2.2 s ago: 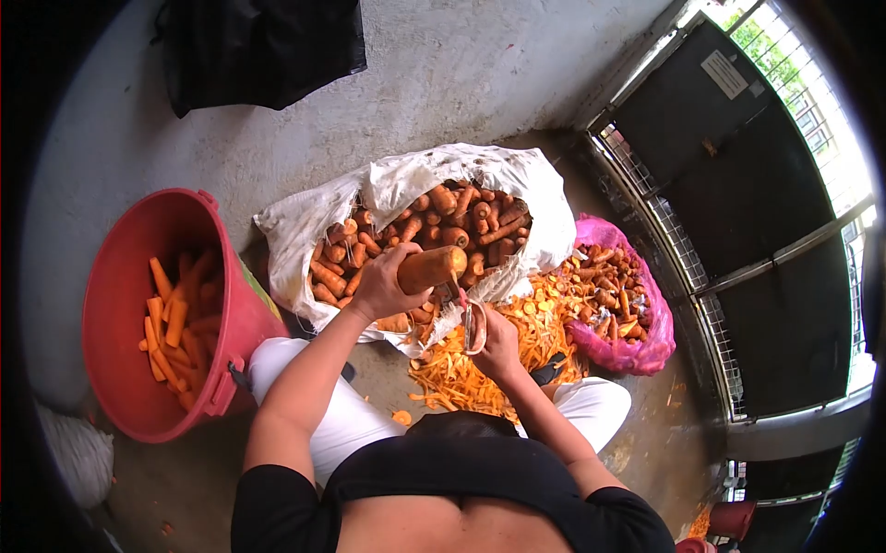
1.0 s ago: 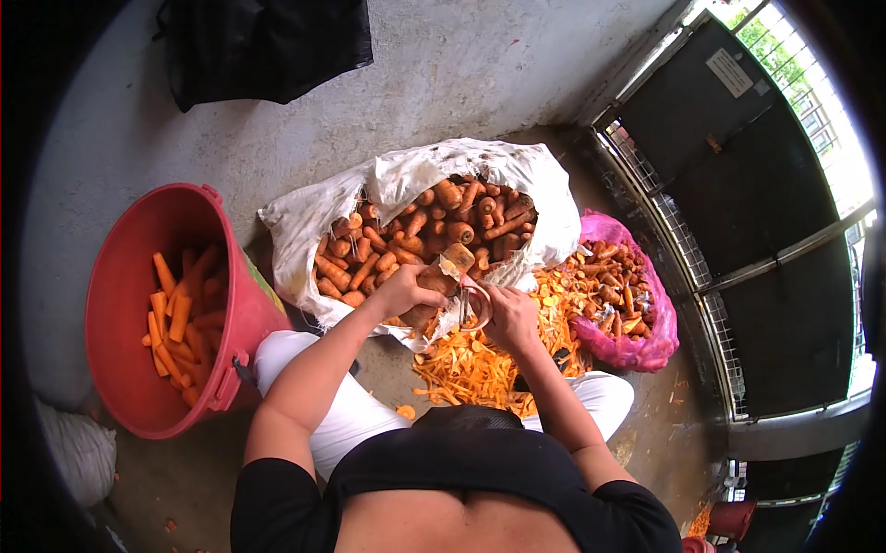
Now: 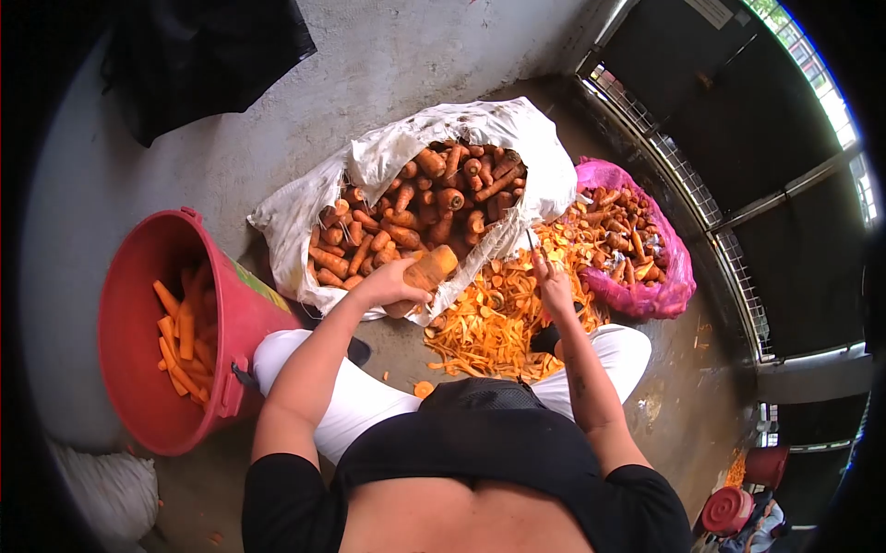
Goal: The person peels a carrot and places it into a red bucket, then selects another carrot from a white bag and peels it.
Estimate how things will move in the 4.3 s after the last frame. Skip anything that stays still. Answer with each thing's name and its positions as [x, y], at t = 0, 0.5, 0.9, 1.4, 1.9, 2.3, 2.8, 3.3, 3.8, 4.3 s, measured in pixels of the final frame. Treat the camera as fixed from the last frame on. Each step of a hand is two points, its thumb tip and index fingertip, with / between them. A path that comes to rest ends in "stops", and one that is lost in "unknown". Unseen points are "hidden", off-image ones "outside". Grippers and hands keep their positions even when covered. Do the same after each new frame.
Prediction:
large thick carrot: [422, 276] [421, 266] [422, 267] [425, 271] [424, 273] [431, 278] [419, 270] [426, 261] [429, 275] [409, 259]
pale pink Y-shaped peeler: [544, 268] [488, 294] [482, 290] [481, 290] [479, 286] [481, 288] [513, 298] [525, 287] [509, 277] [510, 310]
pink-handled knife: [533, 249] [468, 276] [464, 273] [464, 273] [459, 269] [458, 275] [484, 274] [510, 274] [488, 265] [495, 296]
left hand: [424, 296]/[420, 270] [421, 288]/[419, 248] [420, 291]/[418, 249] [425, 293]/[422, 253] [426, 297]/[424, 257] [431, 304]/[428, 262] [425, 296]/[437, 262] [431, 291]/[441, 251] [440, 280]/[446, 270] [407, 233]/[418, 244]
right hand: [540, 260]/[530, 275] [472, 288]/[463, 279] [468, 282]/[467, 295] [469, 282]/[468, 288] [469, 284]/[471, 286] [475, 288]/[480, 298] [507, 300]/[509, 310] [516, 282]/[512, 275] [497, 271]/[488, 268] [509, 317]/[510, 324]

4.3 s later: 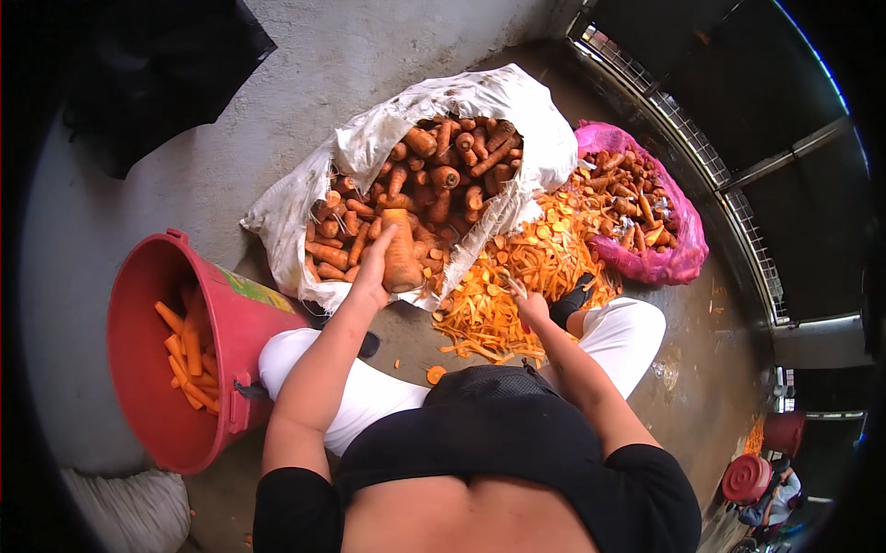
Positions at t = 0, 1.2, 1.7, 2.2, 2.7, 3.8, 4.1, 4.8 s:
large thick carrot: [400, 252] [366, 275] [418, 286] [414, 285] [410, 277] [425, 276] [441, 291] [460, 301]
pale pink Y-shaped peeler: [516, 289] [491, 258] [515, 264] [551, 253] [567, 253] [573, 267] [537, 261] [480, 309]
pink-handled knife: [501, 274] [448, 281] [448, 281] [448, 281] [448, 281] [448, 281] hidden hidden
left hand: [394, 225]/[409, 234] [342, 253]/[364, 252] [400, 264]/[429, 270] [394, 261]/[423, 268] [389, 253]/[414, 257] [410, 251]/[432, 260] [428, 268]/[452, 274] [449, 272]/[468, 283]
right hand: [515, 296]/[518, 303] [484, 271]/[499, 258] [529, 268]/[522, 258] [561, 246]/[563, 256] [583, 250]/[580, 263] [588, 262]/[582, 273] [552, 254]/[553, 256] [477, 277]/[498, 287]

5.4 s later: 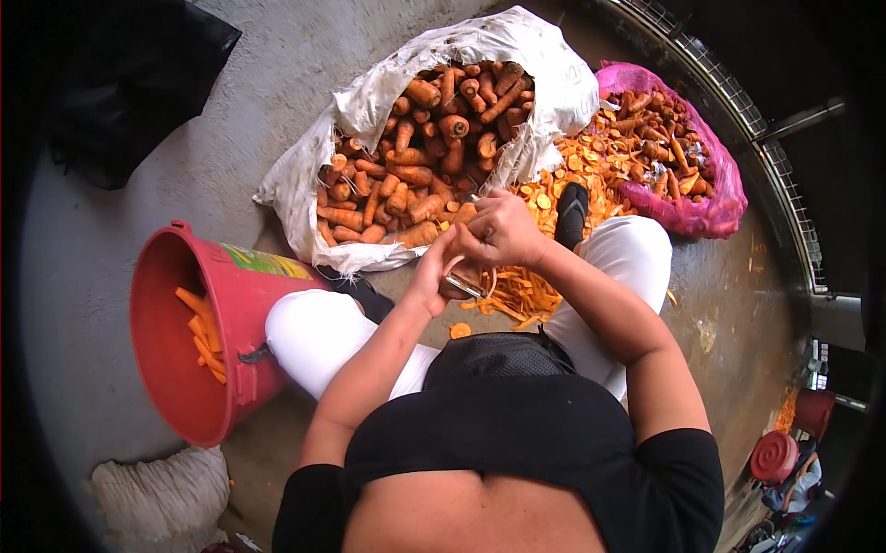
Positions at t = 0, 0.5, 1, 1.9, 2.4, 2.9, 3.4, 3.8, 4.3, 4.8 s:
large thick carrot: [461, 256] [464, 270] [446, 245] [448, 246] [452, 251] [447, 267] [433, 233] [449, 243] [450, 247] [452, 260]
pale pink Y-shaped peeler: [471, 274] [480, 211] [487, 236] [457, 279] [458, 273] [474, 212] [487, 214] [468, 256] [461, 269] [499, 184]
left hand: [447, 228]/[471, 235] [453, 242]/[479, 257] [428, 220]/[458, 224] [432, 227]/[458, 231] [436, 227]/[462, 232] [435, 236]/[466, 247] [411, 213]/[445, 215] [433, 222]/[461, 226] [434, 225]/[461, 230] [432, 237]/[468, 245]
right hand: [463, 229]/[487, 242] [483, 173]/[502, 192] [484, 196]/[498, 212] [453, 242]/[476, 253] [456, 230]/[480, 245] [474, 170]/[487, 188] [495, 176]/[506, 194] [464, 210]/[481, 224] [458, 223]/[482, 238] [505, 148]/[519, 167]

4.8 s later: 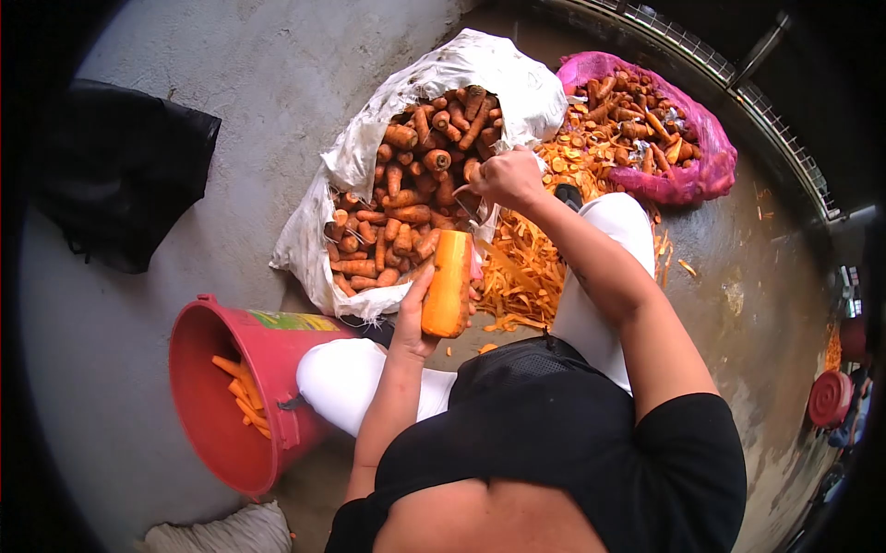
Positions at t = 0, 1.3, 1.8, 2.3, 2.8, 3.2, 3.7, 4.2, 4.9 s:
large thick carrot: [447, 283] [446, 290] [431, 275] [439, 272] [441, 294] [428, 275] [441, 275] [435, 290] [431, 269]
pale pink Y-shaped peeler: [478, 205] [465, 239] [473, 199] [454, 286] [456, 249] [463, 220] [453, 289] [454, 240] [448, 288]
left hand: [424, 267]/[459, 267] [425, 265]/[455, 268] [410, 261]/[442, 259] [424, 254]/[448, 253] [425, 265]/[452, 270] [409, 261]/[436, 257] [422, 257]/[450, 256] [418, 264]/[448, 266] [415, 254]/[442, 251]
right hand: [474, 170]/[493, 184] [453, 204]/[468, 214] [478, 167]/[493, 188] [440, 254]/[461, 258] [446, 213]/[462, 223] [459, 182]/[472, 204] [440, 256]/[462, 261] [447, 201]/[462, 215] [436, 255]/[458, 260]

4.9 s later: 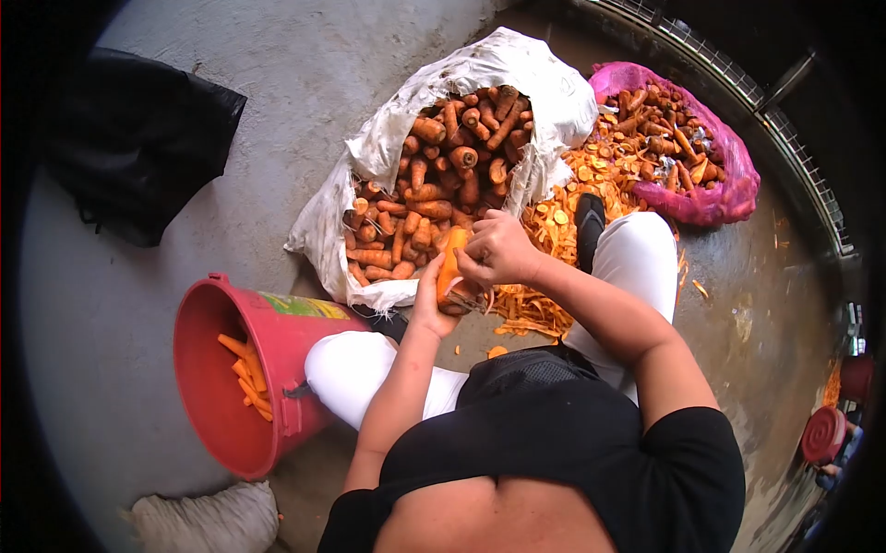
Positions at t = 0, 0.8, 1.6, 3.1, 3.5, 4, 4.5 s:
large thick carrot: [453, 270] [446, 271] [460, 288] [448, 276] [450, 275] [456, 287] [452, 281]
pale pink Y-shaped peeler: [469, 290] [493, 204] [479, 241] [489, 210] [469, 306] [499, 209] [465, 306]
left hand: [438, 252]/[465, 252] [421, 254]/[457, 254] [442, 267]/[472, 272] [425, 260]/[462, 257] [436, 263]/[461, 259] [438, 271]/[472, 268] [435, 266]/[460, 266]
right hand: [461, 256]/[481, 264] [498, 173]/[506, 197] [473, 202]/[488, 221] [495, 176]/[508, 199] [461, 270]/[484, 276] [500, 180]/[518, 196] [456, 270]/[483, 279]

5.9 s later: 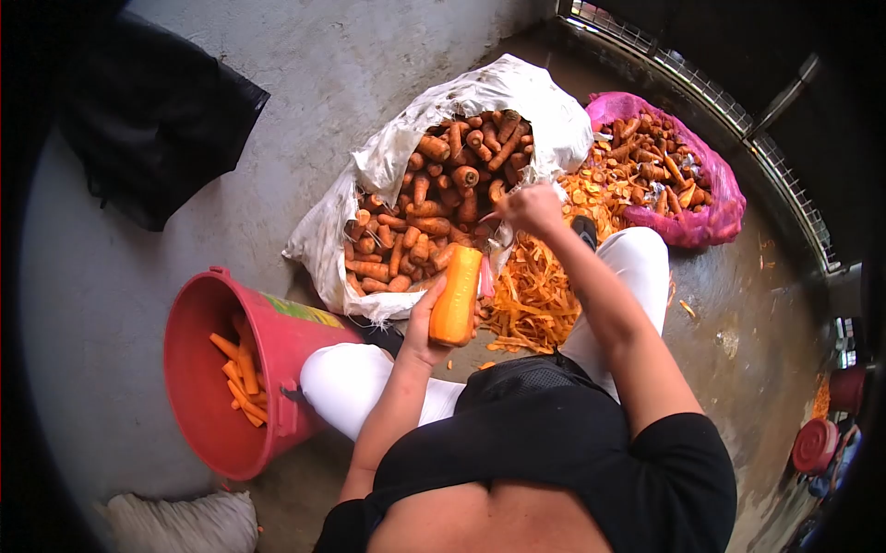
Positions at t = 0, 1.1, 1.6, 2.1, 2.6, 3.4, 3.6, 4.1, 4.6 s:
pale pink Y-shaped peeler: [497, 228] [500, 216] [465, 319] [502, 210] [468, 318] [470, 321] [469, 311] [498, 242] [523, 181]
right hand: [502, 199]/[518, 216] [511, 184]/[513, 207] [458, 282]/[483, 291] [515, 185]/[524, 203] [460, 281]/[484, 289] [459, 287]/[481, 292] [459, 267]/[480, 278] [499, 207]/[509, 230] [536, 160]/[549, 181]

